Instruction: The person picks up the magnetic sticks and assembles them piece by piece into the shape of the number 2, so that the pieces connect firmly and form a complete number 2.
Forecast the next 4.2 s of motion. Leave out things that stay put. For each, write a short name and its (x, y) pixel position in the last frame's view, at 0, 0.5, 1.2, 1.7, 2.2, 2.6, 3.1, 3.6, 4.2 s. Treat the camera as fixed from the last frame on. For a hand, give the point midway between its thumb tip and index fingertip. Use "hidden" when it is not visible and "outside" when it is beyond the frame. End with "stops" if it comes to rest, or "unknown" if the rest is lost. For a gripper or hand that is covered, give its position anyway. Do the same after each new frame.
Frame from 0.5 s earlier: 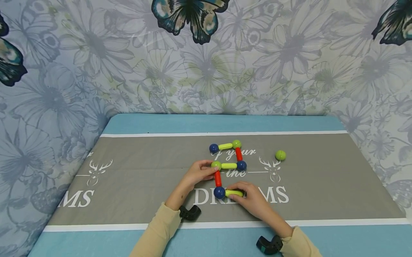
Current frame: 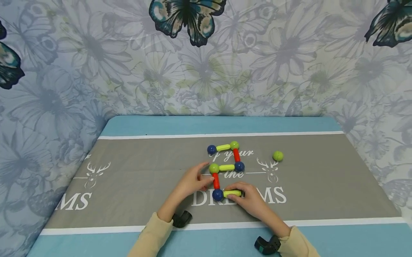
green magnetic ball: (278, 156) (278, 156) (278, 156) (278, 156) (278, 158) (258, 178) (245, 190) (245, 191) (245, 194)
left hand: (208, 171) (213, 191) (215, 196) stops
right hand: (221, 193) (220, 193) (224, 188) (270, 152) (269, 158) (249, 178) (236, 191) stops

